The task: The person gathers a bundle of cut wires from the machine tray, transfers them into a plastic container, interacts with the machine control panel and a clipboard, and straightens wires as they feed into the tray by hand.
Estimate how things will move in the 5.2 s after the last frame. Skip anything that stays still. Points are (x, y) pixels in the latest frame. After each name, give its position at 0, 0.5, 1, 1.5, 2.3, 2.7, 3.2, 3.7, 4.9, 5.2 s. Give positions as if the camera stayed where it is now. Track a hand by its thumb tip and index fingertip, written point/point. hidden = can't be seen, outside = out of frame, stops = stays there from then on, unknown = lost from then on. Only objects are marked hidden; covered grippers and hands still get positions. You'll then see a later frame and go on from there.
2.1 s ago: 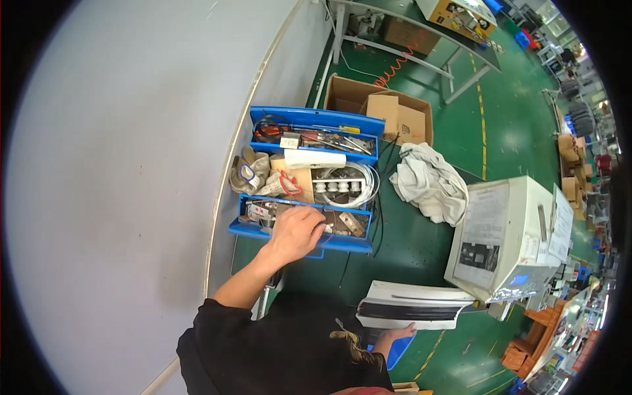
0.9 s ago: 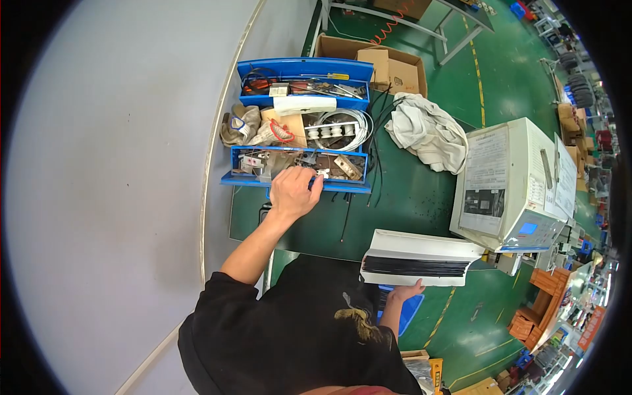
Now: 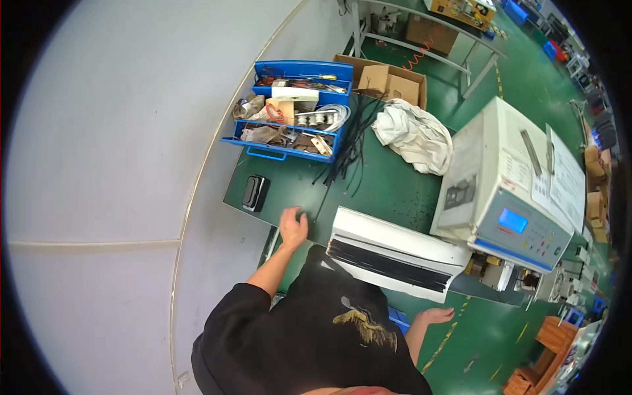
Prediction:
left hand: (304, 215)/(299, 209) (299, 225)/(288, 216) (344, 293)/(349, 280) (357, 297)/(346, 294) (355, 265)/(340, 234) (355, 269)/(347, 244) (339, 268)/(339, 241) (343, 267)/(349, 240) (347, 272)/(355, 243) (347, 272)/(357, 243)
right hand: (454, 309)/(453, 308) (457, 303)/(450, 293) (432, 289)/(445, 282) (430, 284)/(442, 275) (424, 287)/(445, 274) (416, 296)/(441, 278) (432, 293)/(452, 278) (432, 293)/(454, 277) (419, 301)/(446, 280) (420, 298)/(446, 276)

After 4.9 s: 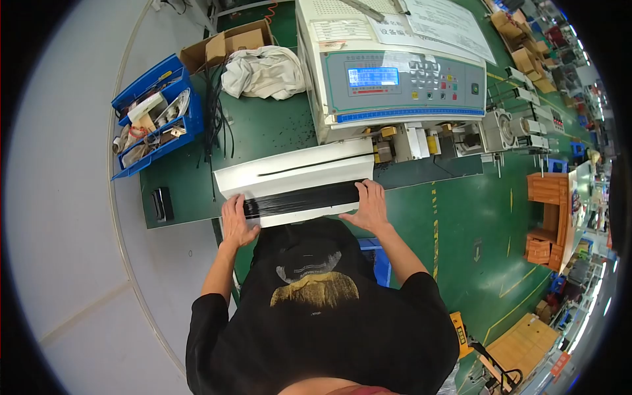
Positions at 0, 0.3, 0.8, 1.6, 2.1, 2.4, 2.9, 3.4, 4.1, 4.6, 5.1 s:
bundle of black cut wires: (302, 199) (300, 199) (298, 198) (290, 205) (291, 209) (292, 208) (292, 200) (313, 188) (272, 212) (270, 231) (270, 299)
left hand: (256, 225)/(243, 195) (257, 225)/(245, 193) (258, 224)/(244, 193) (247, 225)/(244, 208) (247, 228)/(245, 219) (248, 231)/(247, 220) (253, 227)/(246, 223) (262, 219)/(252, 210) (214, 237)/(207, 227) (214, 242)/(211, 229) (258, 306)/(260, 305)
right hand: (343, 215)/(357, 180) (341, 213)/(353, 176) (345, 216)/(358, 188) (348, 205)/(349, 198) (350, 210)/(348, 206) (356, 212)/(352, 206) (352, 195)/(352, 194) (284, 220)/(289, 181) (339, 207)/(339, 202) (317, 255)/(324, 252) (273, 310)/(293, 308)

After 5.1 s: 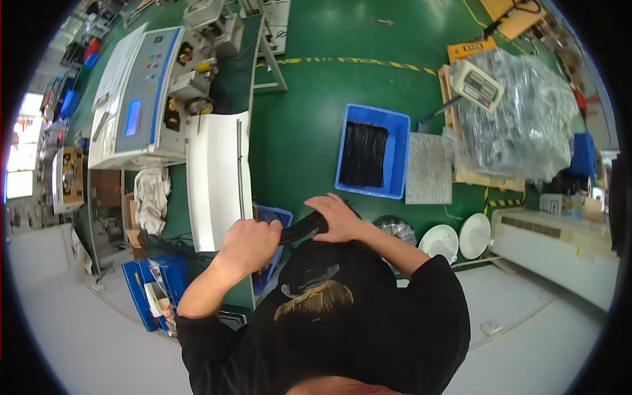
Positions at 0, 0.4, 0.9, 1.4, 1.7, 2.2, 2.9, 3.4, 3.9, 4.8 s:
bundle of black cut wires: (299, 229) (353, 202) (428, 133) (413, 158) (396, 155) (377, 142) (365, 147) hidden hidden hidden
left hand: (266, 238)/(265, 235) (334, 191)/(334, 186) (426, 89)/(434, 86) (411, 138)/(410, 142) (399, 130)/(398, 135) (386, 130)/(384, 131) (375, 155)/(364, 145) (357, 165)/(346, 161) (265, 203)/(250, 199) (241, 236)/(234, 251)
right hand: (314, 230)/(310, 205) (356, 208)/(359, 203) (419, 172)/(420, 172) (415, 178)/(417, 181) (395, 189)/(396, 193) (373, 170)/(374, 176) (364, 171)/(376, 173) (403, 205)/(402, 210) (392, 186)/(395, 190) (253, 144)/(252, 135)

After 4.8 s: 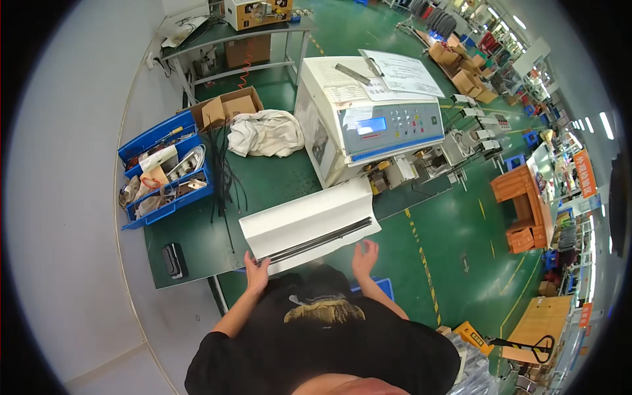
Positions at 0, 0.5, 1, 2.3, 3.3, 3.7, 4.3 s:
left hand: (269, 260)/(247, 251) (267, 252)/(249, 252) (262, 253)/(244, 256) (254, 255)/(237, 261) (251, 255)/(238, 260) (253, 251)/(244, 255) (259, 252)/(248, 255)
right hand: (357, 245)/(363, 241) (362, 234)/(366, 220) (412, 205)/(417, 200) (443, 79)/(443, 79) (436, 76)/(433, 74) stops

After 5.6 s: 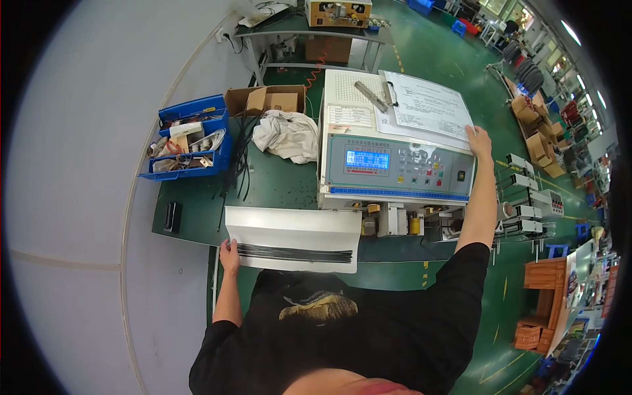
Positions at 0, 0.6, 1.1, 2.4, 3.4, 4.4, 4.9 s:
right hand: (467, 125)/(475, 127) (466, 128)/(475, 130) (463, 131)/(474, 130) (332, 275)/(339, 254) (336, 271)/(348, 248) (335, 272)/(338, 255) (334, 268)/(344, 245)

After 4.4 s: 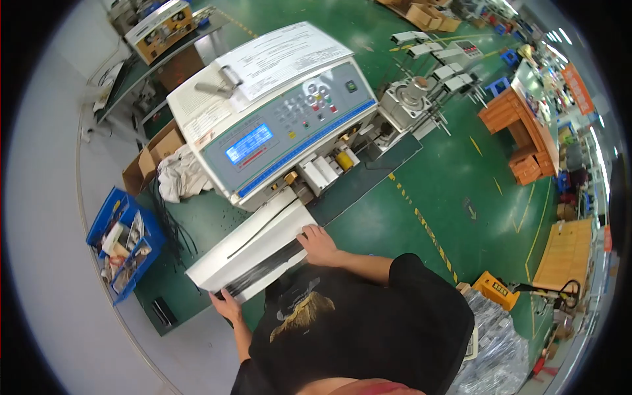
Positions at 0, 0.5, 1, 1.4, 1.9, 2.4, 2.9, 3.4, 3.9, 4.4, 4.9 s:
left hand: (223, 288)/(210, 290) (214, 291)/(202, 295) (219, 288)/(208, 291) (225, 289)/(209, 291) (244, 296)/(224, 285) (251, 299)/(227, 287) (246, 297)/(220, 289) (241, 300)/(223, 291) (239, 299)/(224, 289) (234, 296)/(222, 288) (230, 294)/(217, 287)
right hand: (309, 252)/(300, 237) (307, 250)/(298, 225) (309, 248)/(300, 235) (307, 251)/(301, 238) (308, 251)/(302, 240) (308, 251)/(302, 244) (309, 250)/(302, 241) (308, 252)/(301, 240) (308, 254)/(303, 242) (311, 253)/(308, 244) (314, 249)/(313, 238)

